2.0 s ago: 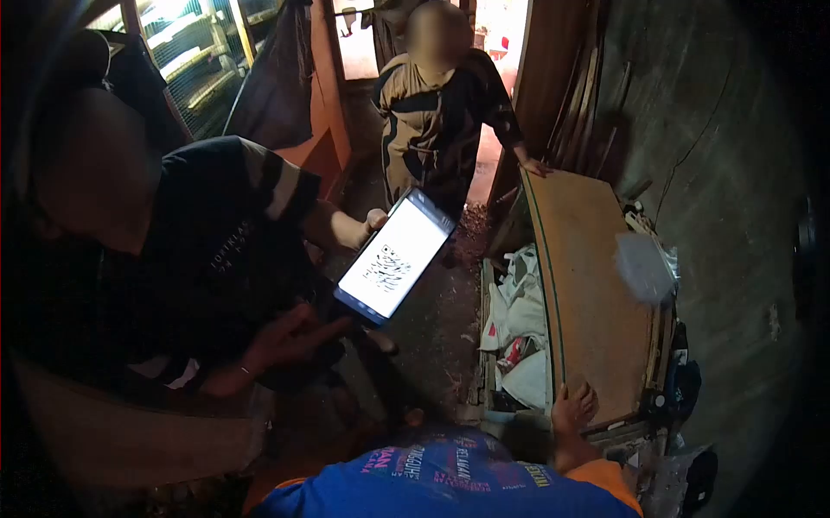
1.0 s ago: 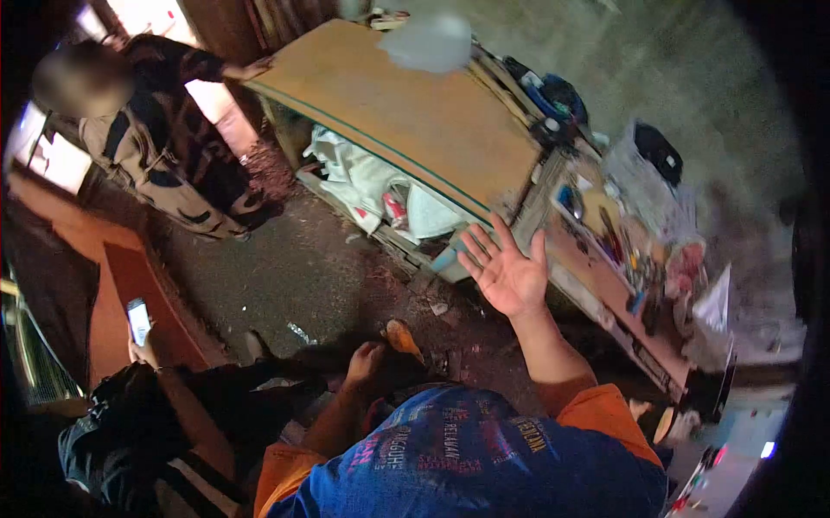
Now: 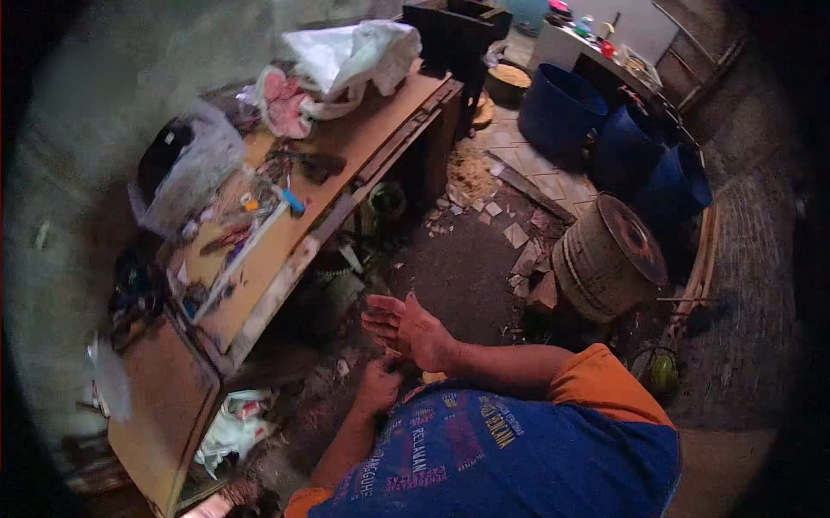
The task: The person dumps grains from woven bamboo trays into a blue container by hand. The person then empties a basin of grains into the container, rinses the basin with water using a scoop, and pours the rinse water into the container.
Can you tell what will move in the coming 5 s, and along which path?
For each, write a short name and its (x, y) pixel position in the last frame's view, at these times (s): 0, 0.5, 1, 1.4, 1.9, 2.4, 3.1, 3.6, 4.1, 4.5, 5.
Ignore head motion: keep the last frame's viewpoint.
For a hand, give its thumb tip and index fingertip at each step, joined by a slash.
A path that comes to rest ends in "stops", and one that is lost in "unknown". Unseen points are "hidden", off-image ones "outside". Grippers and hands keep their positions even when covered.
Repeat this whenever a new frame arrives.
left hand: (406, 362)/(413, 359) (378, 325)/(380, 323) (384, 305)/(388, 311) (431, 266)/(431, 265) (493, 158)/(492, 160) (501, 151)/(497, 155) (533, 107)/(531, 111) (517, 136)/(514, 138) (519, 70)/(517, 74) (527, 98)/(526, 103) (528, 109)/(530, 111)
right hand: (410, 288)/(372, 297) (535, 278)/(516, 284) (584, 252)/(568, 262) (590, 230)/(575, 240) (604, 199)/(595, 210) (595, 164)/(592, 174) (606, 133)/(604, 140) (643, 123)/(644, 128) (591, 100)/(590, 107) (571, 84)/(571, 88) (549, 69)/(549, 75)

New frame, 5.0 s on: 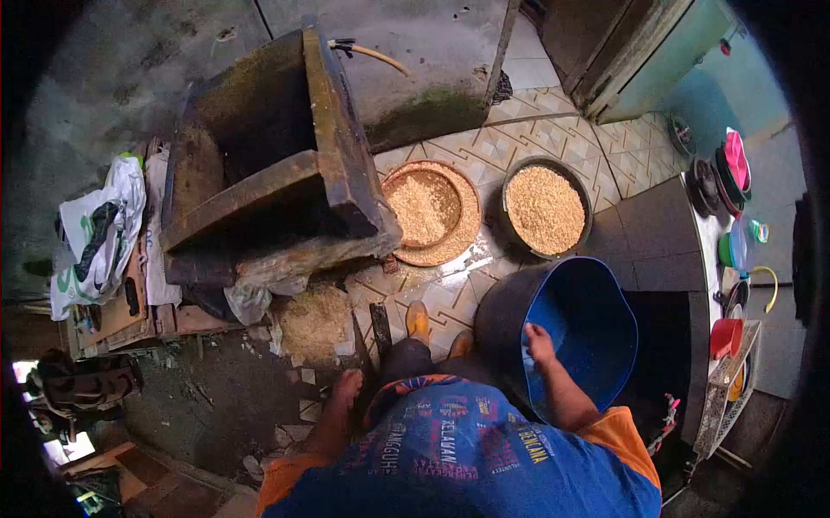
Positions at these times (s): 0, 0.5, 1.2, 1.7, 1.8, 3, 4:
small woven bamboo tray with red rim: (421, 208) (421, 208) (422, 206) (424, 206) (431, 210) (500, 334) (543, 380)
left hand: (358, 369)/(361, 373) (418, 366)/(410, 354) (431, 348)/(419, 326) (428, 343)/(417, 324) (427, 345)/(417, 325) (452, 325)/(455, 286) (536, 348)/(532, 335)
right hand: (526, 320)/(525, 323) (463, 281)/(463, 286) (437, 238)/(439, 241) (437, 237)/(440, 234) (442, 240)/(445, 236) (519, 383)/(533, 373) (558, 406)/(550, 407)

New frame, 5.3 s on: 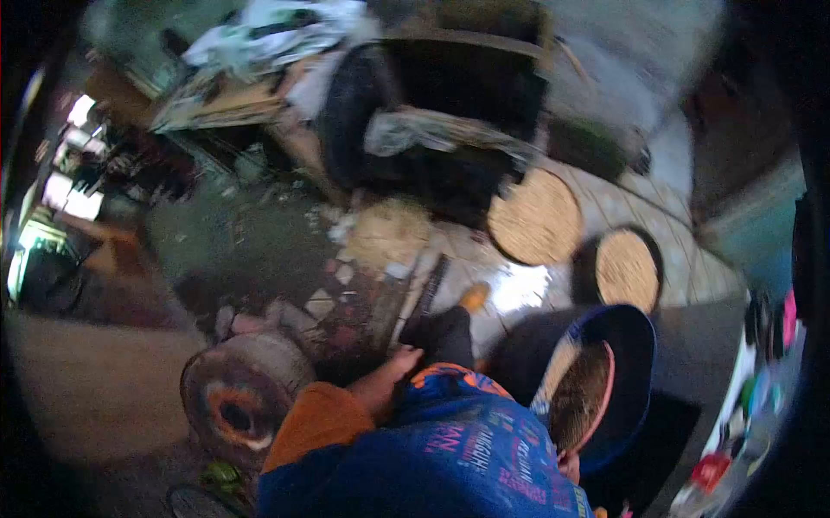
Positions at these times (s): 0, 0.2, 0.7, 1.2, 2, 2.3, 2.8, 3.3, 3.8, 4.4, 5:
small woven bamboo tray with red rim: (580, 395) (584, 394) (601, 378) (602, 380) (605, 379) (610, 375) (607, 381) (612, 383) (617, 410) (617, 403) (628, 405)
left hand: (424, 347)/(419, 352) (417, 338)/(412, 340) (410, 359)/(402, 361) (427, 331)/(419, 330) (419, 357)/(413, 360) (410, 378)/(407, 378) (411, 377)/(408, 378) (413, 376)/(410, 377) (419, 384)/(414, 384) (543, 328)/(533, 325) (628, 362)/(628, 331)
right hand: (568, 443)/(561, 442) (564, 416)/(557, 415) (561, 369)/(555, 370) (562, 364)/(556, 365) (564, 362)/(559, 364) (566, 362)/(560, 363) (569, 366)/(565, 368) (574, 373)/(569, 375) (587, 429)/(583, 429) (605, 463)/(615, 461) (601, 445)/(610, 453)

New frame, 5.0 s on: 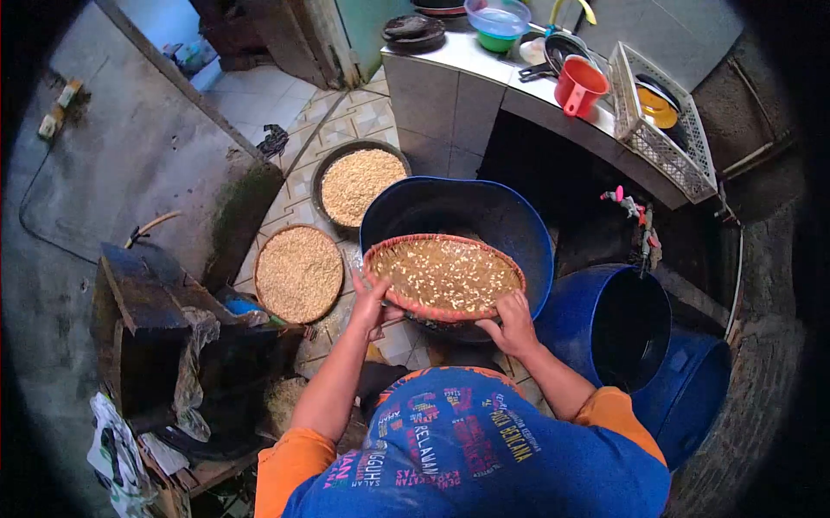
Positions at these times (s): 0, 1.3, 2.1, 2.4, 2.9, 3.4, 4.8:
small woven bamboo tray with red rim: (444, 276) (489, 263) (497, 245) (503, 283) (490, 262) (421, 298) (525, 271)
left hand: (389, 280)/(365, 264) (344, 403)/(348, 411) (341, 397)/(345, 401) (339, 397)/(342, 399) (344, 362)/(351, 361) (356, 325)/(361, 305) (367, 336)/(374, 336)
right hand: (482, 315)/(498, 301) (538, 253)/(524, 269) (564, 259)/(544, 266) (556, 272)/(541, 288) (532, 263)/(531, 277) (455, 372)/(478, 351) (572, 276)/(555, 288)

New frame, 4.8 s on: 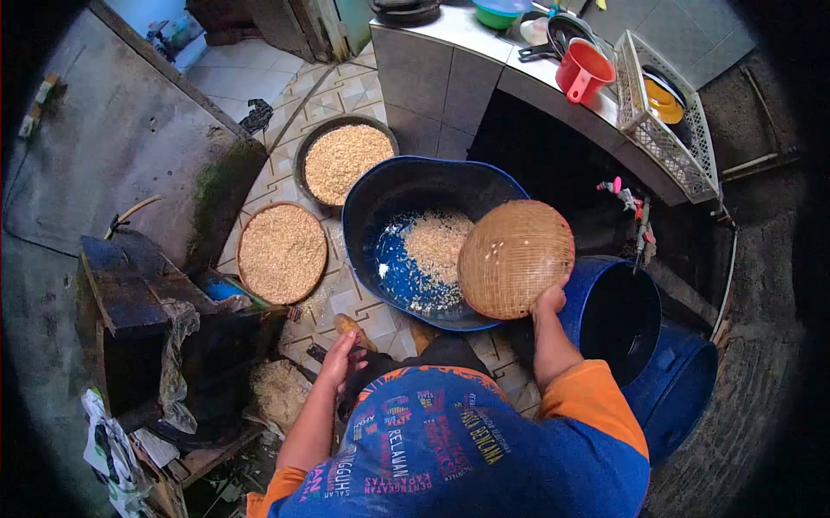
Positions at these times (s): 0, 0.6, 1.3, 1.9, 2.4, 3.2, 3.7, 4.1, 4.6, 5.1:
small woven bamboo tray with red rim: (516, 259) (401, 291) (473, 242) (513, 261) (494, 241) (264, 208) (208, 220) (159, 211) (76, 262) (93, 335)
left hand: (349, 328)/(357, 326) (305, 295)/(331, 284) (427, 323)/(410, 276) (373, 340)/(362, 319) (357, 355)/(345, 342) (306, 380)/(306, 379) (284, 396)/(288, 396) (271, 383)/(276, 385) (274, 381)/(281, 384) (278, 387)/(283, 390)
right hand: (565, 268)/(546, 279) (442, 354)/(467, 333) (496, 257)/(498, 244) (540, 287)/(538, 276) (538, 283)/(536, 271) (306, 241)/(304, 229) (225, 243)/(221, 232) (176, 228)/(165, 224) (78, 259)/(68, 261) (80, 322)/(75, 327)

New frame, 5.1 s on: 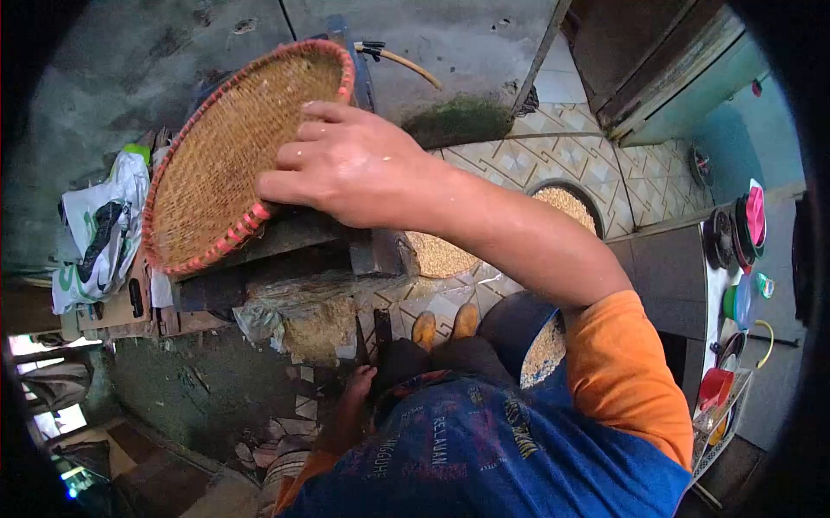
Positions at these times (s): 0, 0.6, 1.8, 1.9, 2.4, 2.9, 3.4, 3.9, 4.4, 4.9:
dark round basin of grains: (565, 214) (565, 214) (565, 214) (565, 214) (565, 214) (565, 214) (565, 214) (558, 232) (561, 231) (570, 219)
left hand: (376, 364)/(369, 361) (391, 357)/(381, 353) (426, 304)/(421, 301) (421, 299)/(415, 297) (420, 294)/(419, 291) (418, 276)/(409, 275) (418, 284)/(413, 280) (421, 290)/(415, 288) (422, 281)/(414, 278) (417, 269)/(412, 267)
right hand: (305, 184)/(280, 176) (477, 250)/(479, 237) (525, 256)/(525, 264) (511, 253)/(512, 258) (525, 258)/(526, 257) (530, 253)/(530, 250) (535, 261)/(535, 264) (554, 267)/(557, 278) (559, 267)/(564, 277) (562, 272)/(555, 267)

